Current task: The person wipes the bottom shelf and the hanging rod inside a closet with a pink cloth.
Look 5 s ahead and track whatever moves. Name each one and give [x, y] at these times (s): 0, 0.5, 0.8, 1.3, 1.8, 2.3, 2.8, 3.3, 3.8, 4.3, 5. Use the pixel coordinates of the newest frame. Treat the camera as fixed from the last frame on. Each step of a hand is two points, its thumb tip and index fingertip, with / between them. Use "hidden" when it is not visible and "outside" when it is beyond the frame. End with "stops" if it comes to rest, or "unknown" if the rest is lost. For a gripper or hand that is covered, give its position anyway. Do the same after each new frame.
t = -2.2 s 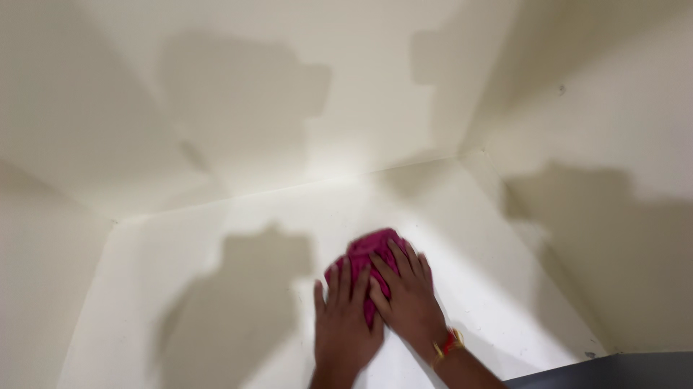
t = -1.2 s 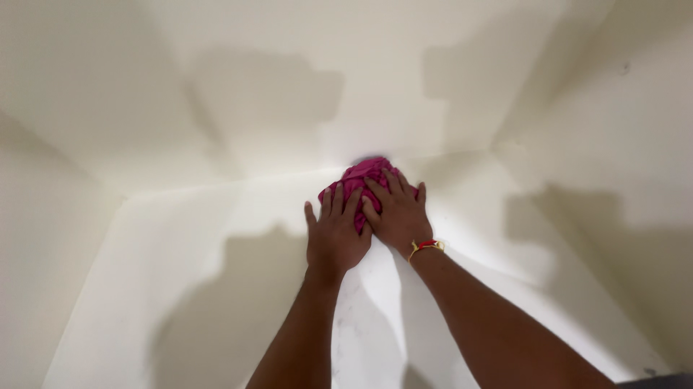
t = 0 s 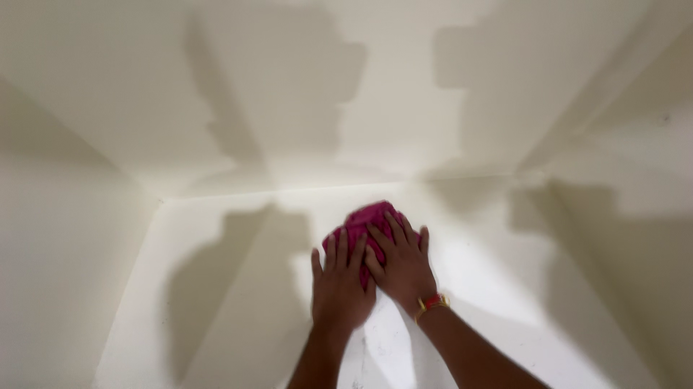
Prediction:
pink cloth: [367, 238] [356, 189] [350, 224] [349, 317] [342, 283] [346, 203] [340, 204] [307, 310] [299, 289] [281, 225] [279, 262]
left hand: [370, 273]/[360, 232] [359, 220]/[350, 185] [355, 258]/[343, 218] [357, 359]/[341, 315] [349, 322]/[334, 280] [352, 239]/[340, 201] [344, 233]/[332, 201] [314, 346]/[296, 307] [308, 298]/[295, 257] [288, 233]/[276, 198] [287, 265]/[270, 236]
right hand: [368, 252]/[374, 226] [357, 200]/[362, 175] [352, 238]/[357, 209] [352, 340]/[354, 303] [344, 302]/[349, 268] [348, 218]/[353, 193] [344, 216]/[347, 194] [310, 328]/[312, 293] [310, 280]/[308, 250] [285, 224]/[283, 196] [283, 263]/[282, 237]

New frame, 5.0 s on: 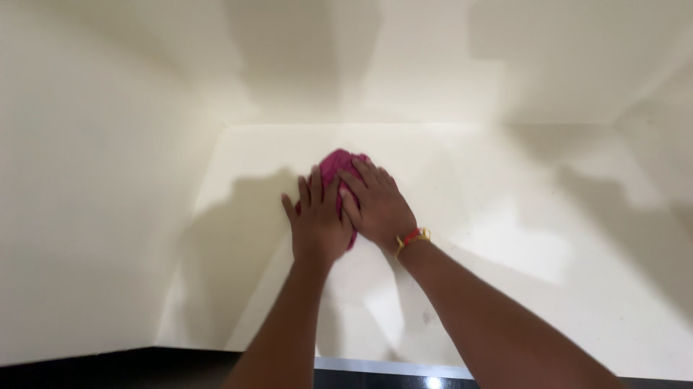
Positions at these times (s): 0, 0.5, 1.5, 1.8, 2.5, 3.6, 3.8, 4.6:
pink cloth: [340, 194] [326, 276] [303, 184] [303, 173] [299, 166] [292, 256] [285, 217] [282, 186]
left hand: [346, 198]/[333, 173] [332, 280]/[316, 249] [309, 188]/[299, 164] [309, 178]/[298, 154] [306, 172]/[295, 152] [300, 261]/[280, 231] [293, 225]/[275, 196] [288, 184]/[273, 170]
right hand: [345, 193]/[344, 172] [328, 276]/[326, 248] [306, 181]/[306, 159] [307, 169]/[306, 150] [304, 164]/[305, 148] [293, 252]/[288, 226] [287, 214]/[283, 188] [283, 181]/[276, 169]

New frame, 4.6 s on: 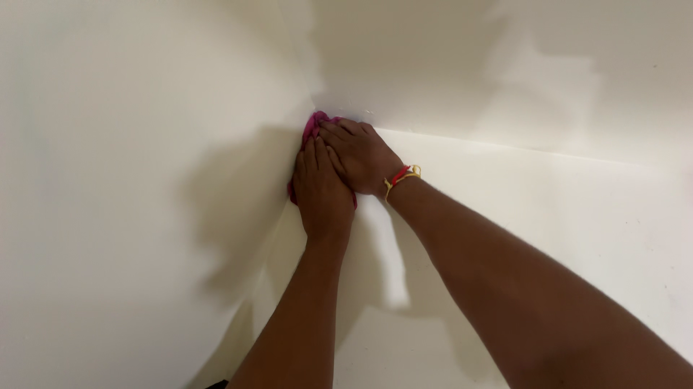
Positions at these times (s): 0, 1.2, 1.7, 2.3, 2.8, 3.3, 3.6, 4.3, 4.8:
pink cloth: [325, 158] [346, 220] [283, 297] [271, 207] [307, 150] [324, 136] [326, 147] [303, 191] [319, 275]
left hand: [335, 158]/[319, 136] [353, 237]/[341, 198] [302, 311]/[263, 274] [279, 221]/[253, 186] [305, 160]/[289, 129] [325, 145]/[310, 116] [322, 155]/[310, 126] [311, 209]/[285, 169] [317, 289]/[295, 237]
right hand: [328, 152]/[320, 135] [350, 212]/[348, 179] [277, 290]/[258, 261] [261, 195]/[250, 171] [298, 137]/[293, 119] [319, 121]/[313, 109] [318, 133]/[313, 117] [302, 180]/[293, 156] [310, 264]/[301, 231]

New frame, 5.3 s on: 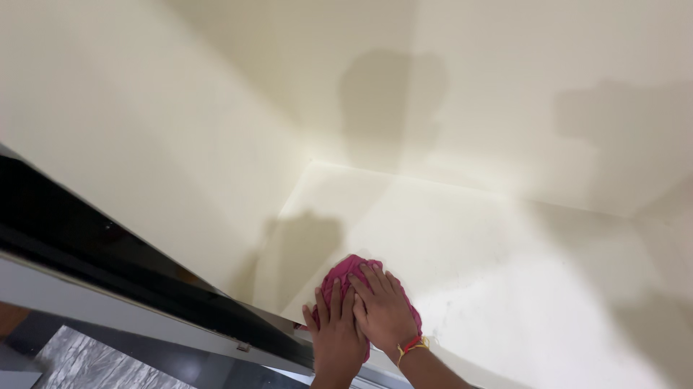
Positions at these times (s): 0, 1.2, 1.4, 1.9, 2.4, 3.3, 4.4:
pink cloth: [361, 303] [303, 312] [325, 318] [404, 273] [366, 239] [362, 239] [432, 270]
left hand: [361, 317]/[350, 285] [309, 331]/[283, 304] [331, 339]/[306, 307] [402, 284]/[394, 257] [364, 246]/[354, 225] [364, 254]/[351, 231] [427, 283]/[425, 256]
right hand: [356, 296]/[352, 277] [292, 311]/[284, 295] [316, 316]/[308, 299] [400, 268]/[400, 251] [360, 233]/[359, 218] [357, 237]/[356, 222] [429, 265]/[433, 250]

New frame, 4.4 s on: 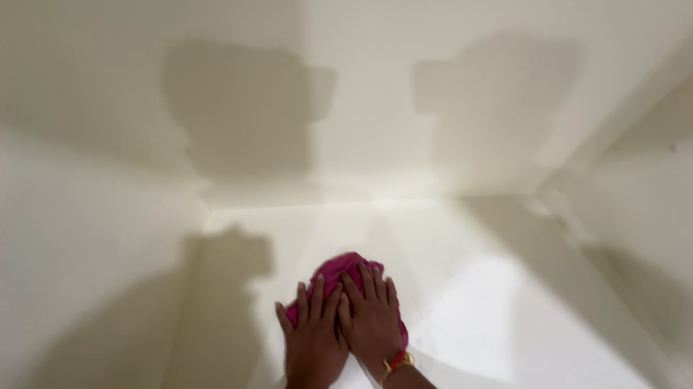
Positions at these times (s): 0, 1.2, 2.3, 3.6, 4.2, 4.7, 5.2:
pink cloth: [346, 300] [347, 265] [325, 311] [301, 247] [285, 323] [267, 302] [262, 309]
left hand: [343, 318]/[337, 283] [340, 278]/[334, 248] [321, 328]/[311, 293] [295, 261]/[287, 236] [283, 343]/[266, 310] [273, 312]/[244, 294] [275, 326]/[241, 310]
right hand: [343, 297]/[346, 275] [343, 261]/[344, 237] [318, 308]/[318, 283] [295, 247]/[295, 229] [275, 322]/[276, 298] [258, 302]/[252, 285] [250, 316]/[240, 298]

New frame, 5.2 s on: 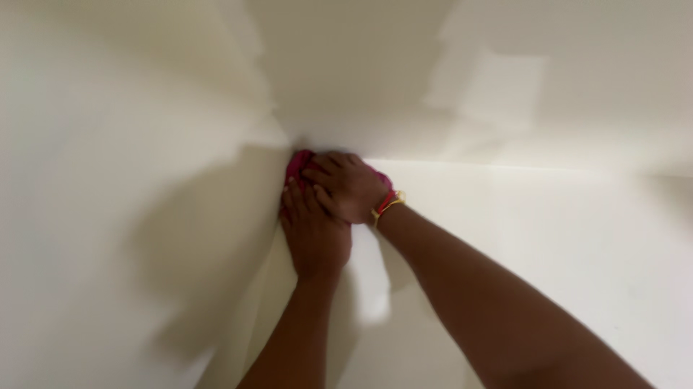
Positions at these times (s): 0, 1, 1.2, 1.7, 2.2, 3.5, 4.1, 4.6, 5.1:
pink cloth: [328, 186] [533, 164] [580, 155] [599, 169] [538, 260] [596, 180] [609, 216] [451, 187] [393, 216]
left hand: [339, 204]/[309, 182] [533, 176]/[523, 141] [576, 166]/[576, 133] [584, 182]/[590, 147] [528, 277]/[530, 236] [592, 196]/[586, 157] [595, 232]/[608, 198] [432, 206]/[438, 166] [383, 222]/[370, 192]
right hand: [317, 189]/[308, 171] [544, 160]/[534, 139] [586, 154]/[586, 131] [602, 168]/[606, 144] [539, 258]/[542, 233] [601, 183]/[600, 157] [607, 211]/[618, 186] [450, 183]/[458, 153] [395, 211]/[395, 185]

